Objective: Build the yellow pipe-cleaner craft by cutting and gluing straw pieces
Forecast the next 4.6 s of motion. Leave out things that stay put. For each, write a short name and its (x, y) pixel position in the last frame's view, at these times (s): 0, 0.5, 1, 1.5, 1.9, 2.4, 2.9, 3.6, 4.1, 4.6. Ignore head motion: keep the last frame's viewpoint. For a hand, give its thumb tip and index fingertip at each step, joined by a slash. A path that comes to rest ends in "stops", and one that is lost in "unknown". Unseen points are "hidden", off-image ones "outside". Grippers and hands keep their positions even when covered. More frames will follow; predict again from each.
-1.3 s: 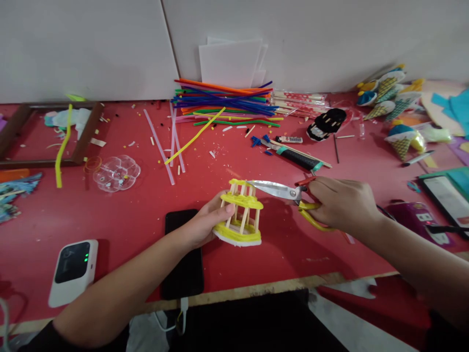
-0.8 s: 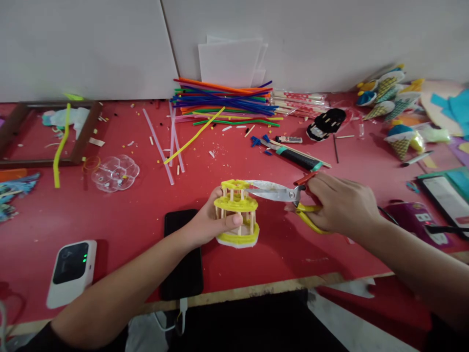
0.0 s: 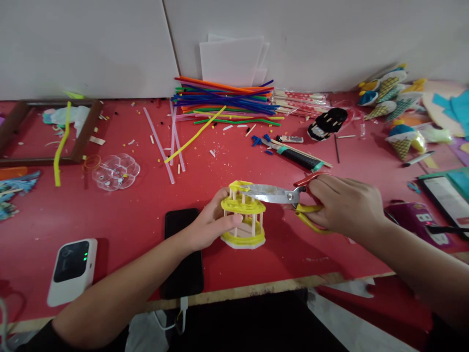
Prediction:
yellow pipe-cleaner and stick pavilion craft: (243, 215) (244, 211) (244, 211) (244, 210) (239, 201) (238, 205) (238, 206) (237, 205) stops
scissors with red and yellow handles: (292, 198) (294, 193) (294, 194) (290, 197) (299, 186) (277, 182) (273, 179) stops
left hand: (246, 220)/(241, 200) (252, 219)/(241, 196) (255, 221)/(240, 198) (254, 219)/(239, 198) (251, 215)/(233, 189) (254, 227)/(237, 189) (255, 233)/(245, 189) (253, 234)/(237, 182) (238, 227)/(242, 212) (233, 244)/(236, 222)
right hand: (298, 198)/(312, 199) (298, 194)/(315, 195) (298, 192)/(319, 199) (300, 197)/(314, 203) (293, 193)/(318, 201) (278, 195)/(288, 192) (275, 195)/(270, 195) (258, 215)/(252, 215) (252, 215)/(246, 214) (250, 219)/(239, 216)

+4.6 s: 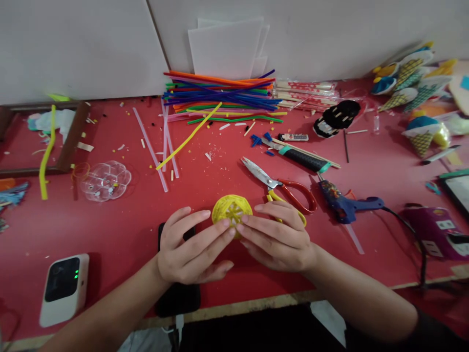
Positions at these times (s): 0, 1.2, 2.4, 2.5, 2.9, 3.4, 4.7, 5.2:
scissors with red and yellow handles: (274, 185) (274, 185) (274, 185) (274, 185) (273, 185) (262, 181) (282, 200) (280, 215)
left hand: (230, 263)/(233, 239) (231, 258)/(233, 235) (207, 219)/(200, 223) (207, 215)/(203, 220) (190, 196)/(196, 188) (196, 179)/(197, 170) (231, 152)/(232, 127) (240, 184)/(238, 186)
right hand: (248, 235)/(236, 233) (253, 234)/(239, 232) (273, 208)/(279, 215) (278, 191)/(277, 194) (282, 205)/(286, 197) (268, 193)/(275, 181) (296, 213)/(279, 228) (299, 235)/(283, 238)

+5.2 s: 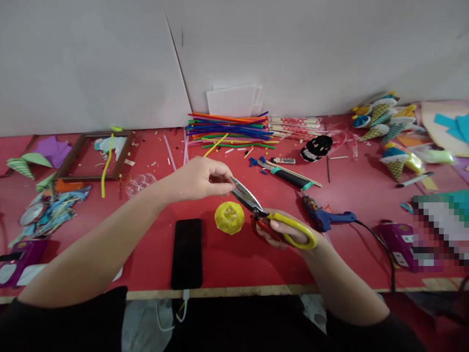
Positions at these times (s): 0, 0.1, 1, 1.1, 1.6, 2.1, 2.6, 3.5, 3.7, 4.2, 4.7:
yellow pipe-cleaner and stick pavilion craft: (229, 217) (229, 217) (229, 217) (229, 217) (229, 217) (229, 217) (229, 217) (238, 173) (241, 157) stops
scissors with red and yellow handles: (260, 214) (260, 217) (257, 215) (258, 214) (258, 216) (263, 218) (289, 179) (305, 184) (307, 184) (298, 188) (288, 188)
long yellow pipe cleaner: (210, 151) (210, 151) (210, 151) (210, 151) (210, 151) (210, 151) (210, 151) (210, 151) (210, 151) (211, 148) (203, 144)
left hand: (233, 191)/(233, 193) (231, 194)/(230, 196) (231, 178)/(235, 191) (234, 182)/(235, 192) (232, 182)/(229, 188) (209, 152)/(212, 156) (210, 156)/(210, 158) (244, 189)/(236, 157) (246, 176)/(232, 138) (207, 156)/(207, 159) (202, 157)/(203, 160)
right hand: (269, 226)/(263, 232) (270, 228)/(265, 235) (266, 221)/(267, 236) (266, 221)/(267, 236) (266, 221)/(270, 241) (276, 224)/(274, 240) (293, 185)/(278, 202) (300, 191)/(285, 198) (299, 191)/(285, 200) (290, 197)/(279, 199) (281, 198)/(273, 206)

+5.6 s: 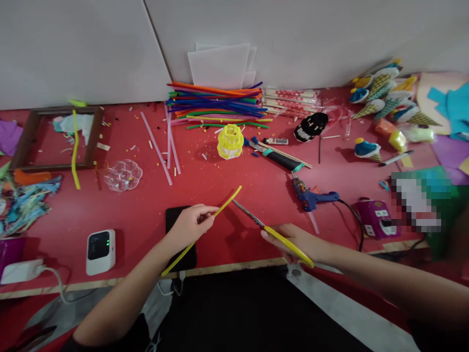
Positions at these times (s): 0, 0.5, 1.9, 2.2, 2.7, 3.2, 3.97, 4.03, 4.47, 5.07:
long yellow pipe cleaner: (202, 229) (202, 228) (210, 224) (211, 224) (224, 209) (227, 205) (230, 203) (230, 204) (220, 213) (222, 209)
left hand: (212, 218)/(219, 214) (213, 217)/(221, 212) (222, 212)/(228, 206) (223, 209)/(231, 202) (224, 207)/(232, 202) (223, 207)/(230, 204) (224, 206)/(228, 201) (224, 208)/(226, 202) (214, 217)/(216, 219) (216, 212)/(217, 215)
right hand: (256, 236)/(278, 248) (256, 233)/(276, 246) (258, 235)/(283, 243) (258, 232)/(284, 241) (257, 229)/(282, 239) (255, 230)/(282, 239) (255, 228)/(281, 238) (255, 229)/(281, 238) stops

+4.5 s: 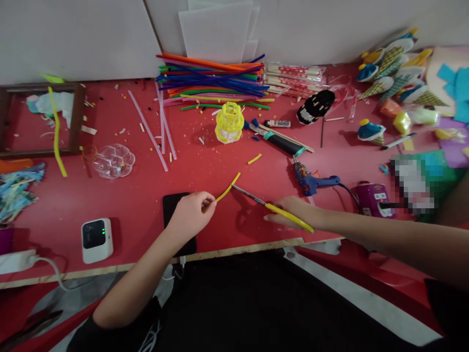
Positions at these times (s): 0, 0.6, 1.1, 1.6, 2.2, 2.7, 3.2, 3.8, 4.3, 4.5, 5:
long yellow pipe cleaner: (218, 198) (220, 194) (227, 190) (226, 192) (223, 194) (219, 197) (215, 193) (228, 190) stops
left hand: (212, 204)/(214, 206) (214, 198)/(215, 201) (220, 196)/(223, 198) (221, 198)/(222, 199) (214, 200)/(218, 197) (215, 204)/(215, 199) (211, 199)/(211, 203) (224, 194)/(223, 198) (216, 197)/(218, 200) stops

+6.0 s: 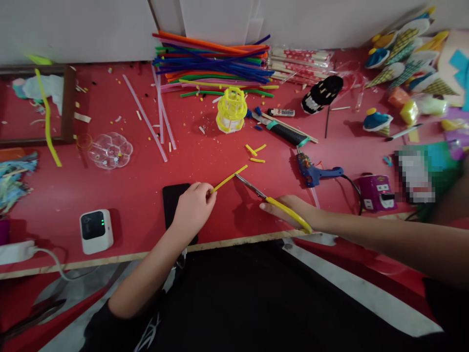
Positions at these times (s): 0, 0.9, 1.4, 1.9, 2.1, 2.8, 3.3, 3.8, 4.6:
yellow pipe-cleaner and stick pavilion craft: (232, 110) (232, 110) (232, 110) (232, 110) (230, 110) (219, 143) (215, 149) stops
scissors with red and yellow handles: (266, 198) (266, 199) (248, 198) (238, 195) stops
long yellow pipe cleaner: (224, 182) (219, 173) (192, 148) (180, 147) (174, 147) stops
short yellow pipe-cleaner piece: (251, 150) (251, 150) (251, 150) (251, 150) (251, 150) (247, 150) (221, 135) (219, 141) (218, 143)
left hand: (211, 194)/(212, 195) (205, 183)/(207, 187) (178, 162)/(182, 164) (206, 142)/(195, 119) (232, 132)/(212, 96) (221, 159)/(216, 132) (227, 165)/(218, 135) (229, 160)/(218, 139) (231, 161)/(219, 142)
right hand: (256, 206)/(282, 214) (259, 203)/(279, 219) (252, 210)/(259, 199) (273, 178)/(267, 179) (320, 163)/(311, 160) (251, 154)/(246, 156) (228, 138)/(224, 140) (228, 144)/(222, 146) (229, 146)/(226, 150)

